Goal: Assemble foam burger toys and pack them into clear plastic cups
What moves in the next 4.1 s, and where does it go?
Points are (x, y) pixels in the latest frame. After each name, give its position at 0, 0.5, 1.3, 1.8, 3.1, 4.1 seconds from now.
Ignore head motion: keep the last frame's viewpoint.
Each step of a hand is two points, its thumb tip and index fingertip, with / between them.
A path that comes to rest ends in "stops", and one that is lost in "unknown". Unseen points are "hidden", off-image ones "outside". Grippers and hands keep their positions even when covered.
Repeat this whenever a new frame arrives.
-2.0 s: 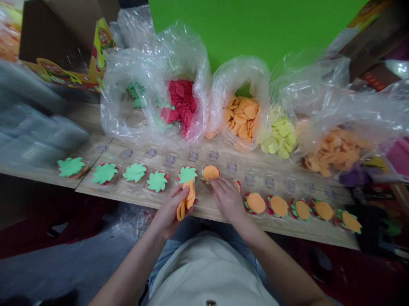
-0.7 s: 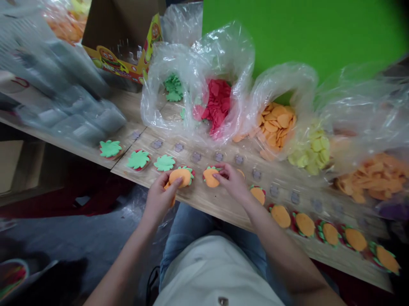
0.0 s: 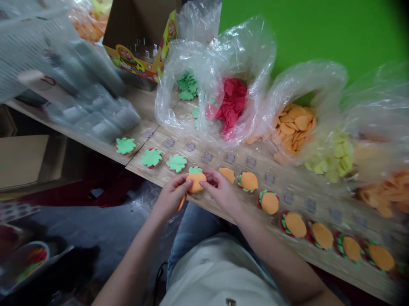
bunch of orange foam discs: (189, 189) (168, 189) (189, 186) (173, 181) (173, 189) (151, 159)
orange foam bun disc: (197, 182) (198, 167) (196, 174) stops
orange foam bun disc: hidden hidden hidden (172, 174) (176, 163) (175, 163)
left hand: (193, 181)/(197, 177) (178, 182)/(178, 176) (173, 177)/(183, 169) (161, 173)/(164, 168) (164, 181)/(165, 158) (134, 168)/(131, 156)
right hand: (205, 181)/(205, 169) (200, 173)/(196, 165) (185, 185)/(183, 175) (169, 193)/(154, 190) (182, 174)/(177, 162) (145, 183)/(139, 176)

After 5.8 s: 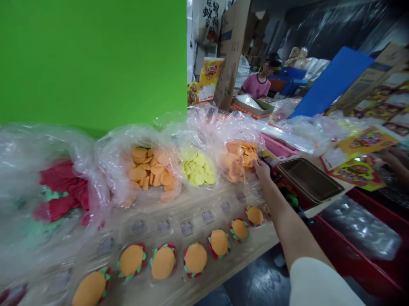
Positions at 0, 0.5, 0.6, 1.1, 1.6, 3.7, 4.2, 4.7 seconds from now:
orange foam bun disc: hidden hidden hidden (201, 218) hidden outside stops
white cloth: hidden hidden hidden hidden hidden hidden (278, 286) outside
right hand: (253, 161)/(251, 164) (244, 180)/(245, 179) (244, 178)/(245, 176) (201, 215)/(199, 202) outside (196, 114)/(187, 118) outside/(277, 287) outside

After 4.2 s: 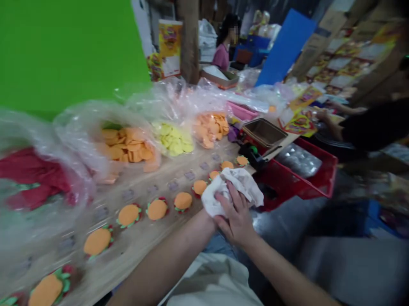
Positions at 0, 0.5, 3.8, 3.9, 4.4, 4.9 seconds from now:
orange foam bun disc: outside outside outside outside hidden (58, 297)
foam burger in clear plastic cup: outside outside outside outside outside (69, 294)
white cloth: (231, 189) (264, 202) hidden hidden hidden (107, 97)
right hand: (231, 205)/(230, 187) (269, 209)/(261, 202) (53, 188)/(57, 182) (41, 232)/(38, 229) outside unknown

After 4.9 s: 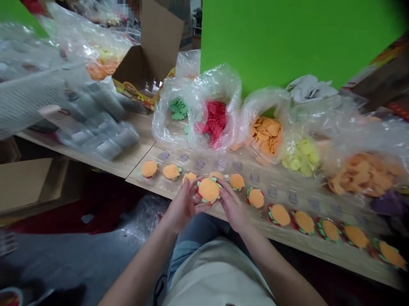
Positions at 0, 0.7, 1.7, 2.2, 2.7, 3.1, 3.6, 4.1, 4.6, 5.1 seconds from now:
orange foam bun disc: (208, 190) (227, 191) (228, 189) (236, 202) (238, 202) (240, 200) (238, 183) (237, 178) (234, 188) (254, 227)
foam burger in clear plastic cup: (208, 192) (226, 193) (227, 190) (235, 202) (237, 202) (239, 200) (237, 183) (236, 178) (233, 186) (252, 226)
left hand: (192, 182)/(204, 178) (219, 183)/(222, 179) (219, 184)/(222, 176) (229, 191)/(229, 189) (227, 190)/(228, 191) (233, 186)/(233, 190) (246, 186)/(232, 173) (244, 181)/(228, 168) (235, 185)/(228, 169) (244, 220)/(241, 214)

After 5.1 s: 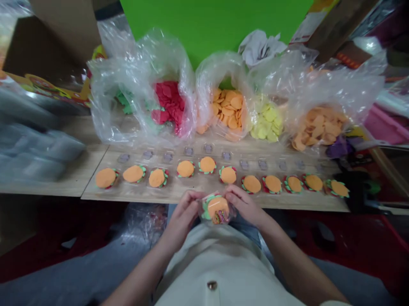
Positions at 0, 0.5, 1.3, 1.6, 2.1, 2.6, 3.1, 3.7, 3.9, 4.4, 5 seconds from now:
orange foam bun disc: (218, 209) (220, 255) (226, 257) (228, 264) (227, 258) (225, 257) (221, 229) (229, 252) (229, 260) stops
foam burger in clear plastic cup: (217, 209) (220, 255) (226, 257) (228, 264) (227, 258) (225, 257) (221, 228) (229, 252) (229, 260) stops
left hand: (205, 207)/(206, 200) (218, 238)/(218, 236) (225, 244)/(230, 242) (229, 249)/(236, 251) (232, 245)/(233, 242) (228, 240)/(229, 240) (215, 214)/(216, 210) (230, 240)/(232, 240) (234, 246)/(236, 247) (236, 247)/(235, 250) (234, 245)/(238, 247)
right hand: (225, 195)/(225, 204) (230, 248)/(232, 249) (235, 251)/(236, 251) (235, 255)/(235, 257) (238, 252)/(238, 252) (231, 248)/(235, 249) (237, 230)/(239, 234) (237, 249)/(239, 250) (238, 255)/(236, 253) (239, 258)/(236, 256) (238, 254)/(236, 253)

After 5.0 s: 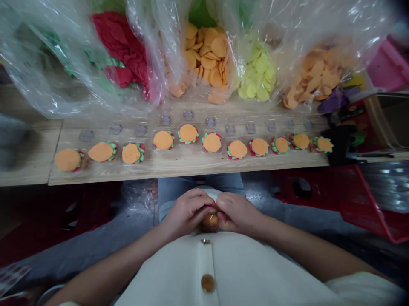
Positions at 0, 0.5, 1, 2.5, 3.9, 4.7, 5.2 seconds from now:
orange foam bun disc: (210, 220) (215, 202) (222, 143) (271, 136) (275, 125) (224, 116) (185, 112)
foam burger in clear plastic cup: (210, 220) (215, 200) (221, 145) (270, 137) (272, 128) (223, 118) (185, 114)
left hand: (213, 209)/(218, 210) (210, 205)/(215, 183) (213, 140)/(217, 132) (271, 125)/(272, 126) (274, 123)/(273, 116) (223, 113)/(220, 101) (179, 109)/(180, 99)
right hand: (219, 215)/(218, 214) (229, 182)/(228, 194) (251, 153)/(241, 160) unknown

